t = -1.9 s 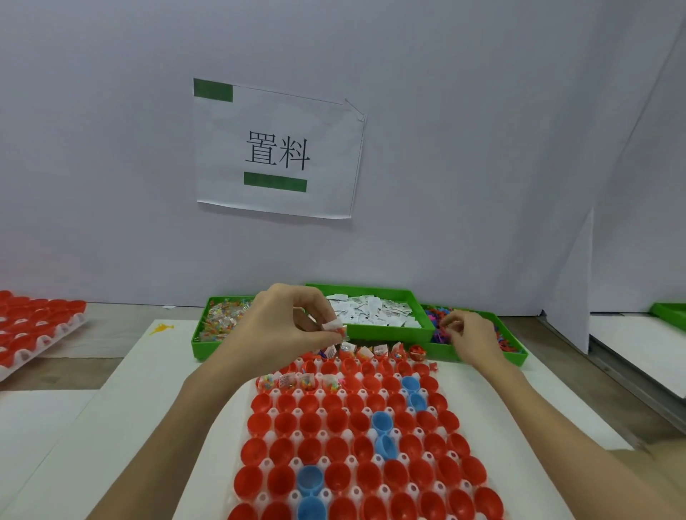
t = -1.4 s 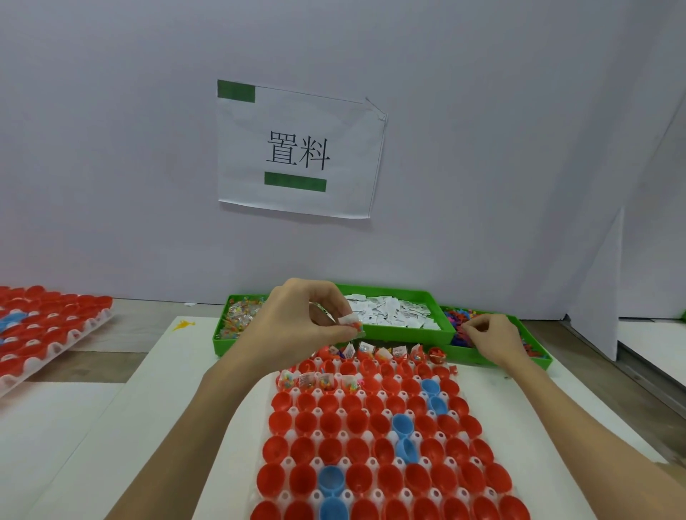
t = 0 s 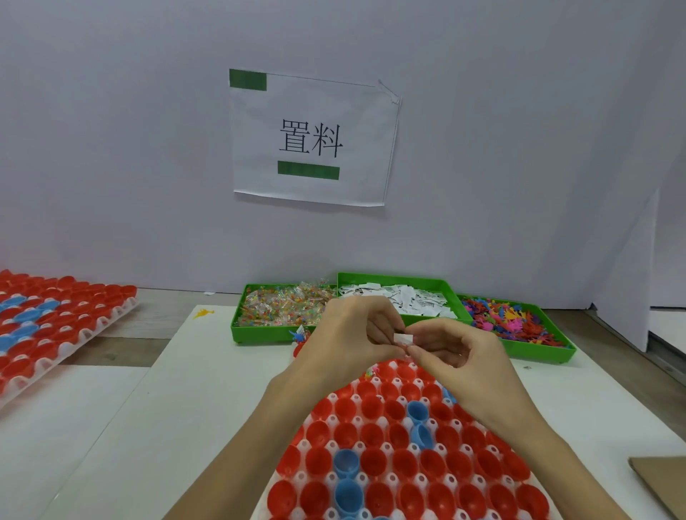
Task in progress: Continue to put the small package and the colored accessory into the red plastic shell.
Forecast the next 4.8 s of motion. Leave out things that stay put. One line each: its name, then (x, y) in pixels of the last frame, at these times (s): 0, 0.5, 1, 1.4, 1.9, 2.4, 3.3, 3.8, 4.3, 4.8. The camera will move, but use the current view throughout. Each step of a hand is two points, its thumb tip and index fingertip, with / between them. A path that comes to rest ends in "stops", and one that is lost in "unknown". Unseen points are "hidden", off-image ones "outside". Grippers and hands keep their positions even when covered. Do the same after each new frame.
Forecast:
small packet with white paper: (403, 339) (384, 359) (379, 370) (382, 370) stops
clear candy packet: hidden hidden hidden hidden hidden hidden (257, 283) (258, 294) (285, 292) (308, 288)
left hand: (406, 352)/(401, 330) (364, 351)/(371, 345) (361, 356)/(370, 357) (372, 364)/(385, 360) (370, 344)/(377, 342) (224, 327)/(248, 314) (249, 283)/(249, 288) (250, 296)/(252, 296) (279, 290)/(282, 291) (300, 287)/(302, 286)
right hand: (408, 351)/(406, 334) (390, 366)/(382, 356) (381, 371)/(380, 369) (386, 365)/(381, 362) (421, 344)/(414, 348) (447, 348)/(435, 348) (440, 323)/(427, 318) (407, 310)/(408, 310) (417, 302)/(415, 301) (427, 291)/(425, 290)

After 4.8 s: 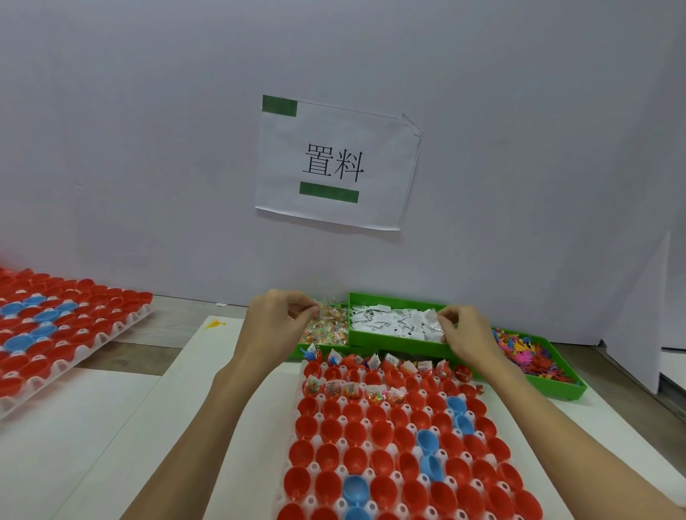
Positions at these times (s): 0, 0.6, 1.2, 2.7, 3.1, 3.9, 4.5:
clear candy packet: (324, 308) (332, 307) (423, 348) (436, 374) (414, 357) (405, 350) (438, 379)
folded white paper slip: (437, 319) (442, 321) (432, 356) (437, 379) (415, 357) (406, 350) hidden
pink plastic accessory: hidden hidden hidden hidden hidden (494, 339) (445, 377)
left hand: (316, 306)/(318, 305) (321, 305)/(325, 306) (420, 346)/(417, 346) (439, 372)/(441, 360) (411, 352)/(420, 347) (400, 343)/(408, 339) (440, 374)/(445, 364)
right hand: (439, 318)/(436, 316) (447, 325)/(438, 319) (442, 355)/(436, 341) (436, 368)/(443, 323) (506, 347)/(496, 342) (493, 340)/(494, 339) (448, 376)/(453, 373)

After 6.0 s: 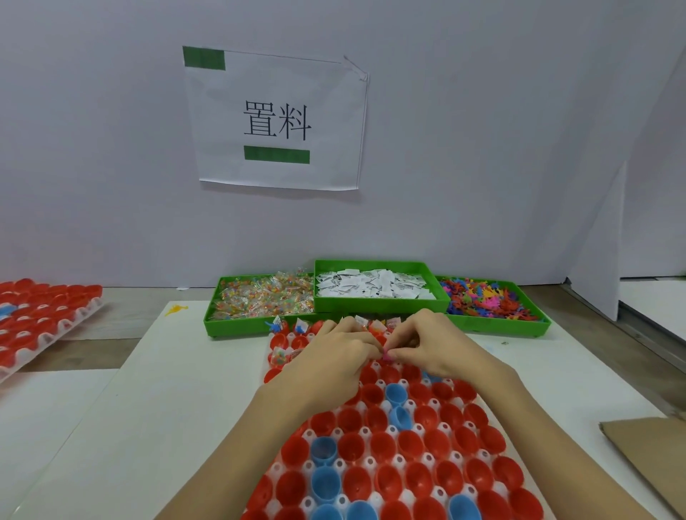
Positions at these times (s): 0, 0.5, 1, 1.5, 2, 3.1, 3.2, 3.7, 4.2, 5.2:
clear candy packet: hidden hidden hidden (238, 305) (293, 283) (296, 280) (295, 280) (352, 307) (392, 326) (369, 313)
folded white paper slip: hidden hidden hidden hidden hidden (392, 279) (396, 273) (393, 321) (402, 325) (372, 309)
left hand: (360, 350)/(390, 340) (360, 334)/(376, 330) (231, 321)/(247, 312) (223, 316)/(235, 315) (287, 275)/(292, 266) (289, 272)/(296, 268) (290, 273)/(296, 265) (351, 301)/(352, 292) (392, 326)/(398, 306) (371, 303)/(374, 292)
right hand: (386, 355)/(380, 354) (390, 348)/(387, 343) (411, 340)/(400, 344) (420, 336)/(409, 338) (383, 286)/(380, 287) (385, 277)/(393, 281) (392, 272)/(399, 276) (398, 320)/(397, 309) (402, 319)/(404, 315) (473, 309)/(476, 304)

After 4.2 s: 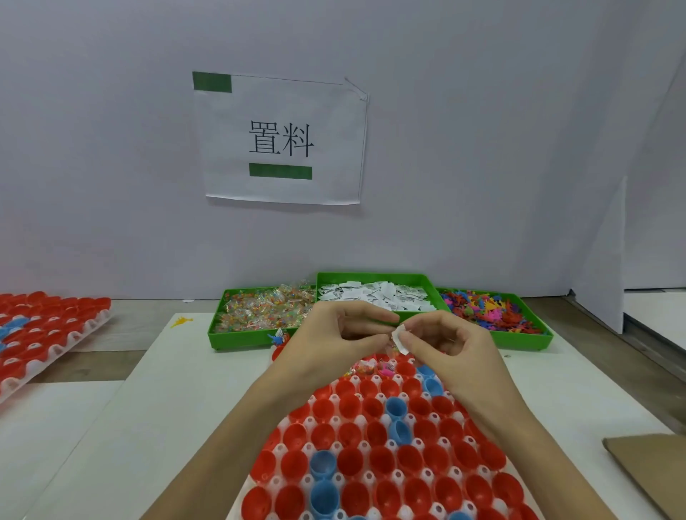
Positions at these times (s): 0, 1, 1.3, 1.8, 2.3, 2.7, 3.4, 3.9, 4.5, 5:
clear candy packet: (390, 340) (368, 327) (368, 327) (368, 331) (387, 342) (395, 345) (407, 351) (399, 366) stops
folded white paper slip: (400, 339) (370, 323) (369, 325) (368, 329) (385, 338) (395, 343) (409, 352) (399, 366) hidden hidden
red plastic accessory: hidden hidden (468, 307) (405, 317) (393, 330) (402, 334) (415, 347) (405, 363) hidden hidden
left hand: (390, 340)/(397, 320) (369, 317)/(372, 306) (369, 319)/(372, 310) (366, 323)/(367, 317) (389, 333)/(390, 323) (398, 337)/(404, 318) (398, 349)/(401, 326) (376, 362)/(401, 347) (386, 365)/(397, 334) (272, 321)/(275, 305)
right hand: (400, 333)/(402, 329) (475, 322)/(478, 316) (471, 309)/(478, 311) (411, 321)/(407, 311) (394, 335)/(396, 329) (406, 340)/(408, 329) (414, 350)/(409, 340) (403, 366)/(402, 360) (405, 364)/(401, 363) (414, 349)/(408, 347)

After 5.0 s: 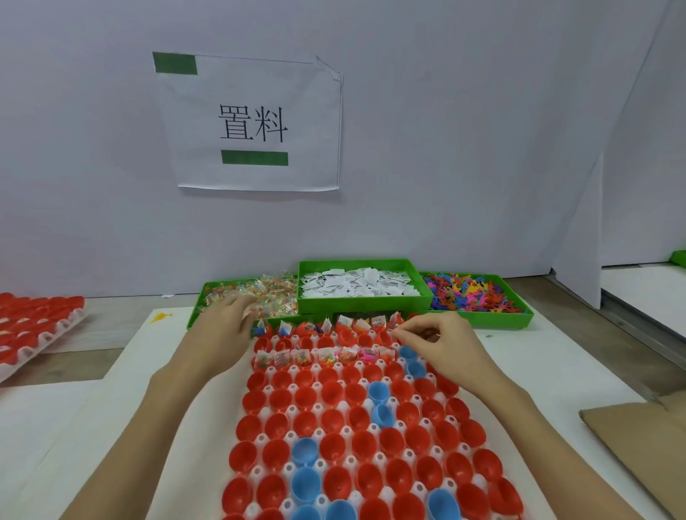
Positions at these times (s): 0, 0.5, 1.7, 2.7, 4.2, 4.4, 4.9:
clear candy packet: hidden hidden (232, 308) (332, 302) (347, 304) stops
folded white paper slip: hidden hidden (371, 281) (368, 316) (338, 308) stops
left hand: (251, 312)/(255, 296) (247, 331)/(252, 307) (224, 310)/(233, 312) (333, 303)/(335, 286) (339, 299)/(342, 296) (335, 297)/(338, 295) (335, 300)/(337, 298)
right hand: (395, 333)/(389, 331) (401, 321)/(393, 325) (367, 279)/(369, 283) (371, 310)/(368, 306) (418, 275)/(411, 267) (471, 305)/(447, 288) (452, 294)/(452, 293)

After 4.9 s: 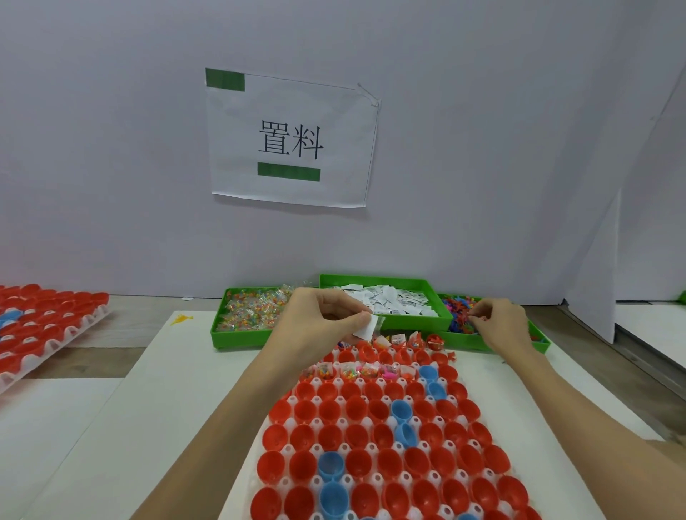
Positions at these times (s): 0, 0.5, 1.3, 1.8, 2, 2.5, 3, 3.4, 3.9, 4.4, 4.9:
clear candy packet: (377, 324) (378, 330) (416, 338) (419, 358) (423, 354) (444, 330) (428, 362) (431, 369) (432, 371) hidden hidden
folded white paper slip: (367, 326) (367, 332) (403, 343) (414, 357) (421, 345) (443, 323) (428, 355) (433, 360) hidden hidden hidden
red plastic accessory: (471, 316) (466, 295) (420, 345) (425, 356) (432, 347) (450, 326) (435, 357) (439, 361) (437, 358) hidden hidden
left hand: (369, 316)/(371, 314) (369, 323)/(370, 322) (406, 329)/(408, 324) (423, 344)/(418, 345) (430, 352)/(424, 345) (444, 328)/(442, 322) (429, 357)/(430, 351) (434, 361)/(431, 355) (429, 362)/(435, 362) (416, 359)/(427, 363) (424, 360)/(430, 361)
right hand: (471, 318)/(471, 316) (467, 304)/(468, 305) (424, 344)/(420, 352) (427, 360)/(426, 363) (429, 358)/(430, 361) (449, 334)/(449, 320) (432, 363)/(434, 356) (436, 366)/(437, 357) (438, 365)/(435, 358) (441, 370)/(432, 365) (434, 365)/(431, 365)

